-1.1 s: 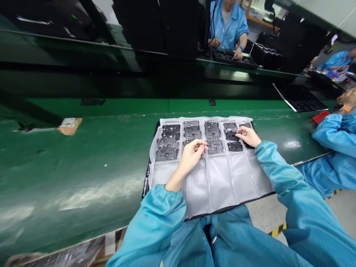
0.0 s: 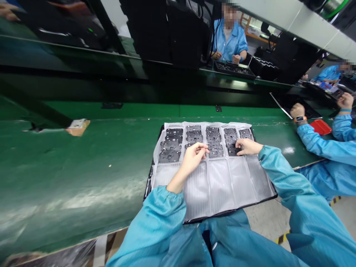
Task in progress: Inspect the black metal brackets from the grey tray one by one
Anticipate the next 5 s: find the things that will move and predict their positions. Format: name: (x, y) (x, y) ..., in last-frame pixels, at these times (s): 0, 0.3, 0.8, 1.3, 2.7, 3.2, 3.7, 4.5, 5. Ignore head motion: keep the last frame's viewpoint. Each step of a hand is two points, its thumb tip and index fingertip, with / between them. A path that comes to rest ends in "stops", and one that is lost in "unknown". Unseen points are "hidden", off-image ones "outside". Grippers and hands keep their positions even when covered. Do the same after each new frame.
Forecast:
black metal bracket: (235, 149) (235, 148) (234, 145) (245, 133) (272, 151) stops
black metal bracket: (234, 151) (234, 151) (234, 151) (234, 151) (238, 153) (235, 154) (237, 158) (241, 149) (259, 160)
left hand: (206, 149)/(207, 149) (207, 149)/(207, 149) (206, 149)/(207, 148) (205, 149)/(206, 148) (237, 151)/(237, 149) (234, 154)/(234, 148) (235, 158)/(235, 151) (237, 152)/(239, 145) (256, 164)/(253, 156)
right hand: (238, 154)/(237, 149) (238, 147)/(237, 148) (238, 148)/(237, 142) (250, 136)/(252, 135) (278, 154)/(279, 154) stops

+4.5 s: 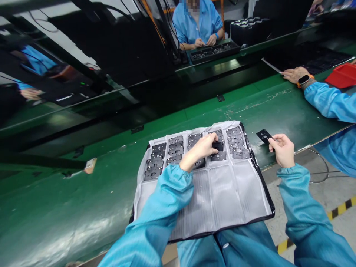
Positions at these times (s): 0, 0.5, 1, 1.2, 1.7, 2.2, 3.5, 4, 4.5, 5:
black metal bracket: (265, 136) (264, 136) (264, 136) (263, 135) (260, 134) (168, 119) (211, 141) (206, 137) stops
black metal bracket: (218, 147) (244, 153) (243, 154) (241, 154) (223, 136) stops
black metal bracket: (137, 129) (137, 129) (137, 129) (137, 129) (137, 129) (137, 129) (137, 129) (137, 129) (174, 131) (215, 133)
left hand: (217, 150)/(217, 142) (242, 158)/(239, 149) (238, 151)/(239, 150) (238, 151)/(238, 146) (139, 174)/(139, 164) (144, 175)/(147, 164) (137, 184)/(136, 174) (139, 146)/(138, 140) unknown

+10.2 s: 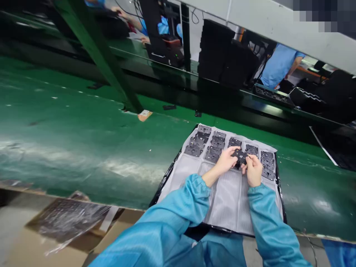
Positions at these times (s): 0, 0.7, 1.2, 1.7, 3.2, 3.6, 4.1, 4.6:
black metal bracket: (241, 156) (240, 159) (240, 159) (239, 162) (190, 167) stops
black metal bracket: (170, 107) (170, 107) (170, 107) (170, 107) (170, 107) (170, 107) (203, 114) (277, 164)
left hand: (237, 159)/(240, 148) (238, 151)/(240, 152) (237, 153)/(239, 153) (236, 155)/(238, 155) (186, 165)/(188, 160) (190, 127)/(191, 125) (195, 119)/(192, 114) (247, 158)/(245, 157)
right hand: (247, 157)/(246, 158) (246, 158)/(244, 159) (247, 159)/(245, 158) (243, 160)/(240, 161) (242, 159)/(238, 162) (241, 160)/(237, 164) (239, 160)/(237, 166) (258, 156)/(251, 152)

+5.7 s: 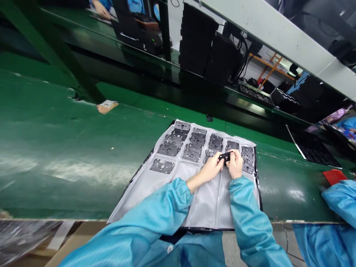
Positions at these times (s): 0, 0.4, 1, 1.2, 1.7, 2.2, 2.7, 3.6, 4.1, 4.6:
left hand: (224, 160)/(223, 161) (225, 159)/(223, 161) (224, 158)/(223, 159) (223, 157)/(222, 158) (223, 157)/(222, 158) (223, 158)/(222, 159) (226, 159)/(225, 161) (219, 147)/(219, 152) (215, 149)/(216, 151) (215, 148)/(217, 149)
right hand: (233, 152)/(229, 153) (233, 153)/(229, 152) (235, 153)/(231, 149) (237, 150)/(236, 148) (231, 153)/(230, 150) (232, 153)/(230, 150) (232, 152)/(231, 151) (228, 153)/(229, 152) (224, 154)/(226, 154) (223, 154)/(226, 154)

